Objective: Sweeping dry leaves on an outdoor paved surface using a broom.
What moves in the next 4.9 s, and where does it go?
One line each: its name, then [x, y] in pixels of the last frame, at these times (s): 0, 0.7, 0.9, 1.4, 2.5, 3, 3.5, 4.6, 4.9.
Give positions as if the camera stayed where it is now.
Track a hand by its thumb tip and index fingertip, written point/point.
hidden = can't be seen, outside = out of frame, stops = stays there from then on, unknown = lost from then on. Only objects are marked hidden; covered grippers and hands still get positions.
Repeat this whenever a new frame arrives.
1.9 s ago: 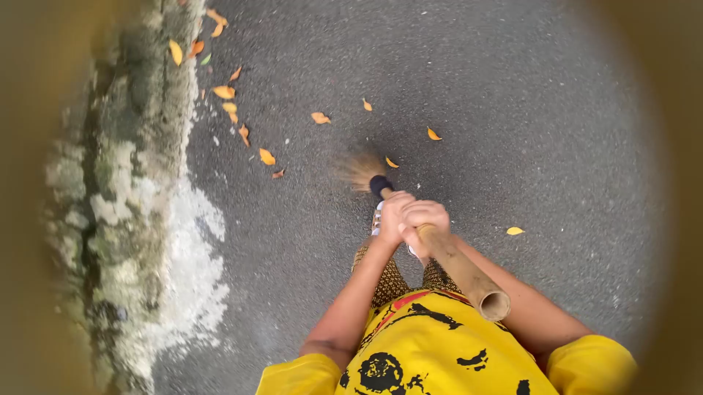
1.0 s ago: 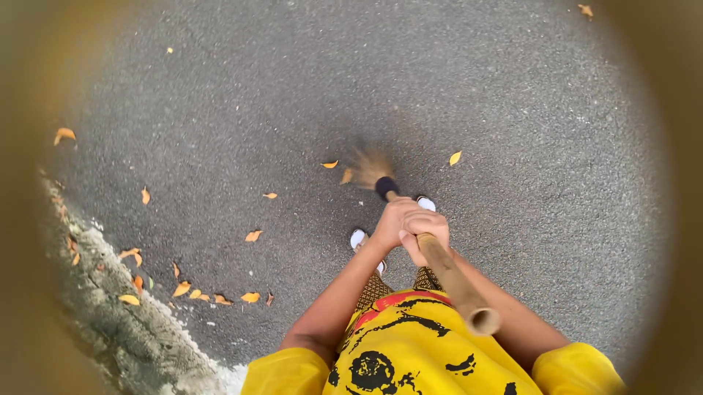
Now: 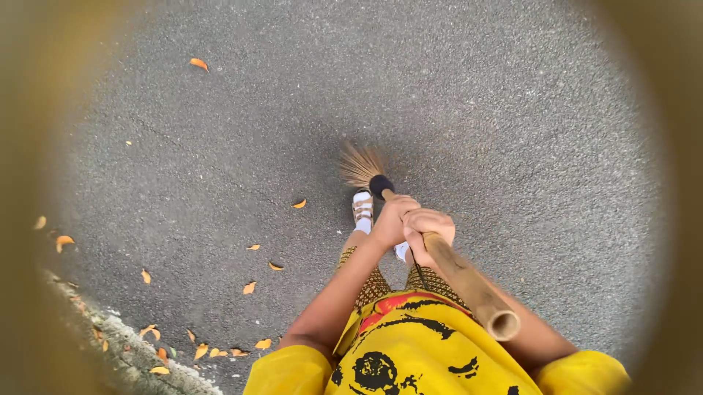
stick broom with bamboo handle: [389, 195] [388, 140] [358, 131] [498, 45] outside outside outside outside outside
left hand: [424, 224]/[411, 218] [406, 180]/[400, 176] [395, 170]/[387, 164] [506, 97]/[500, 96] outside outside outside outside outside
right hand: [408, 228]/[414, 231] [375, 178]/[384, 186] [383, 157]/[384, 163] [494, 80]/[504, 88] outside outside outside outside outside

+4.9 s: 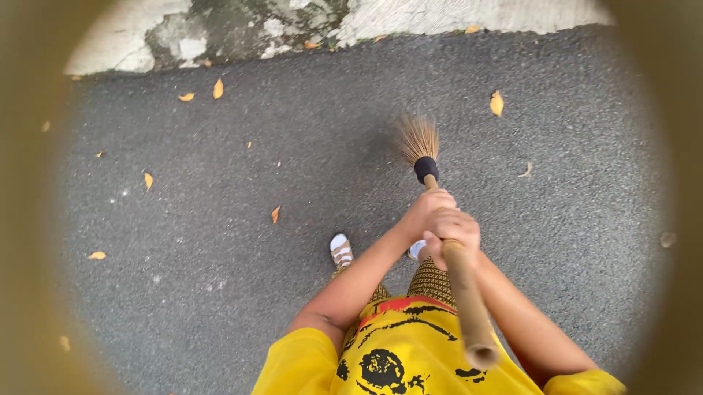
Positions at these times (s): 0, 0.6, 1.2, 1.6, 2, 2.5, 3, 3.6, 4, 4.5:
stick broom with bamboo handle: [431, 182] [442, 156] [414, 112] [487, 87] [523, 94] [661, 57] [529, 70] [637, 66] [562, 55] [541, 45]
broad yellow-orange leaf: [497, 103] [497, 103] [497, 103] [497, 103] [497, 103] [497, 103] [497, 103] [497, 103] [466, 96] [297, 161]
left hand: [457, 218]/[446, 216] [479, 199]/[475, 188] [441, 149]/[437, 145] [522, 138]/[508, 134] [552, 127]/[544, 125] [678, 117]/[664, 111] [560, 114]/[544, 111] [649, 121]/[641, 116] [579, 108]/[572, 105] [568, 90]/[559, 88]
right hand: [430, 232]/[441, 242] [487, 185]/[494, 195] [426, 130]/[436, 137] [526, 109]/[534, 122] [551, 109]/[563, 116] outside [590, 73]/[600, 82] [667, 80]/[671, 90] [601, 71]/[617, 79] [573, 59]/[584, 69]

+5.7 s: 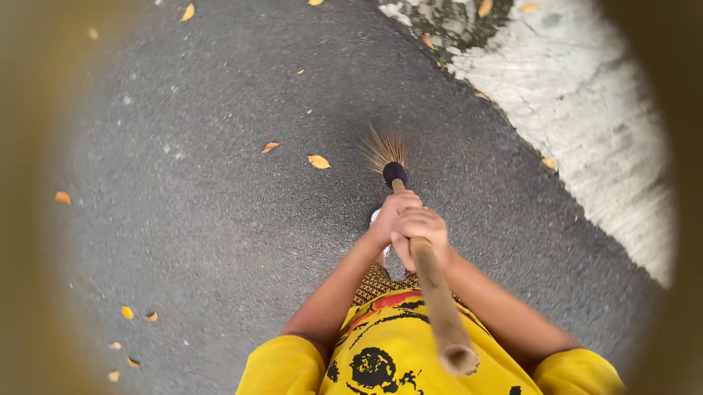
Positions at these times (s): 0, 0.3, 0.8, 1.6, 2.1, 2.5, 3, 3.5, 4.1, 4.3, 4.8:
stick broom with bamboo handle: [399, 187] [404, 178] [292, 177] [176, 210] [197, 134] [162, 35] [163, 32] outside outside outside outside
crumpled reddish-orange leaf: [269, 147] [269, 147] [269, 147] [244, 150] [197, 186] stops
broad yellow-orange leaf: [319, 161] [319, 161] [289, 163] [250, 177] [233, 183] stops
left hand: [421, 219]/[408, 220] [451, 218]/[446, 208] [329, 197]/[322, 195] [232, 212]/[228, 211] [244, 129]/[236, 138] [231, 52]/[227, 58] [215, 31]/[211, 35] outside outside outside outside
right hand: [397, 234]/[407, 239] [427, 235]/[438, 243] [294, 211]/[301, 206] [185, 245]/[193, 245] [205, 140]/[206, 138] [156, 59]/[168, 57] [158, 21]/[165, 27] outside outside outside outside

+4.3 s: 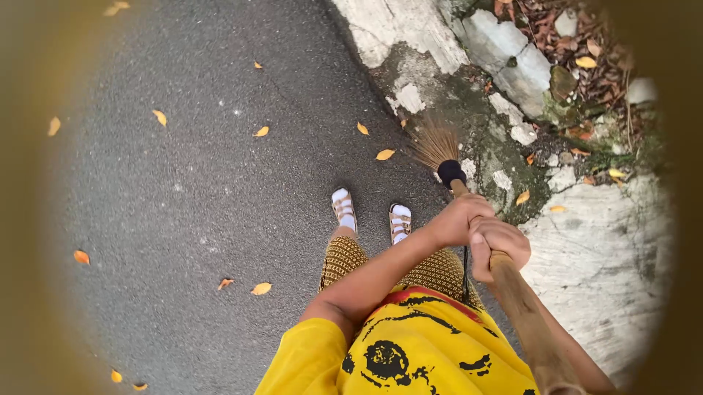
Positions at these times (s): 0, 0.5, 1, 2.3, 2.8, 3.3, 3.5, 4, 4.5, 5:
stick broom with bamboo handle: [458, 188] [375, 134] [375, 121] outside [321, 12] outside [220, 5] [122, 40] outside [132, 4]
oval yellow-orange leaf: [386, 155] [386, 155] [386, 155] [386, 155] [305, 80] [211, 39] stops
left hand: [489, 233]/[482, 223] [404, 169]/[402, 161] [396, 171]/[390, 162] [421, 35]/[420, 24] [359, 67]/[357, 60] [314, 47]/[313, 41] [267, 47]/[263, 49] [188, 61]/[184, 70] outside [195, 16]/[197, 26]
right hand: [479, 231]/[483, 246] [385, 150]/[389, 156] [368, 150]/[370, 162] [401, 2]/[406, 22] [325, 13]/[328, 19] [255, 7]/[263, 15] [200, 14]/[211, 19] [120, 44]/[131, 38] outside outside

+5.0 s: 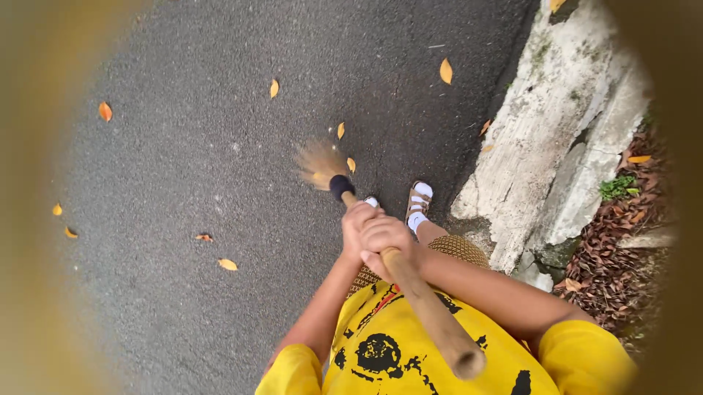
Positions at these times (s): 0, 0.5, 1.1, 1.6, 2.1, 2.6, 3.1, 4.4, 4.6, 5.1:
stick broom with bamboo handle: [349, 199] [418, 184] [312, 213] [386, 183] [313, 217] [372, 199] [346, 197] [531, 144] [468, 137] [422, 117]
oval yellow-orange leaf: [374, 188] [374, 188] [301, 180] [286, 185] [280, 187] [294, 189] [324, 164] [587, 89] [572, 116] [572, 116]
narrow yellow-orange leaf: [351, 165] [445, 161] [490, 151] stops
left hand: [381, 218]/[375, 222] [453, 217]/[448, 213] [352, 224]/[349, 224] [422, 213]/[414, 213] [357, 229]/[349, 227] [411, 223]/[406, 223] [384, 212]/[375, 214] [555, 191]/[549, 179] [503, 181]/[488, 175] [457, 152]/[452, 148]
right hand: [365, 255]/[373, 253] [426, 230]/[436, 242] [324, 251]/[335, 253] [373, 240]/[386, 249] [330, 251]/[336, 254] [368, 251]/[378, 260] [363, 232]/[365, 233] [549, 178]/[553, 193] [495, 178]/[500, 191] [434, 144]/[437, 151]

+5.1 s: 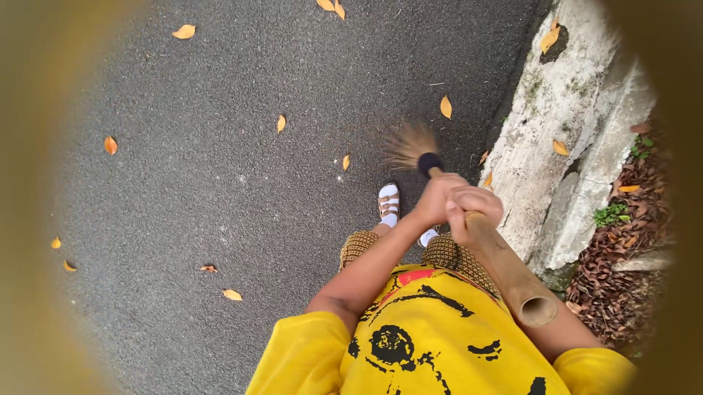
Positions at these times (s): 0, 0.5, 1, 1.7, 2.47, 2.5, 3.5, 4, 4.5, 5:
stick broom with bamboo handle: [436, 173] [362, 172] [444, 150] [502, 140] [536, 83] [537, 82] [554, 26] outside outside outside
small yellow-orange leaf: [346, 162] [369, 155] [392, 148] [440, 135] hidden hidden hidden hidden hidden hidden
left hand: [467, 203]/[462, 198] [407, 195]/[395, 194] [480, 182]/[469, 178] [528, 179]/[517, 173] [555, 137]/[543, 132] [552, 136]/[540, 131] [581, 84]/[571, 77] outside outside outside
right hand: [452, 204]/[454, 211] [386, 207]/[396, 216] [470, 182]/[469, 194] [547, 172]/[546, 180] [589, 119]/[587, 131] [587, 115]/[584, 127] [613, 43]/[606, 51] outside outside outside

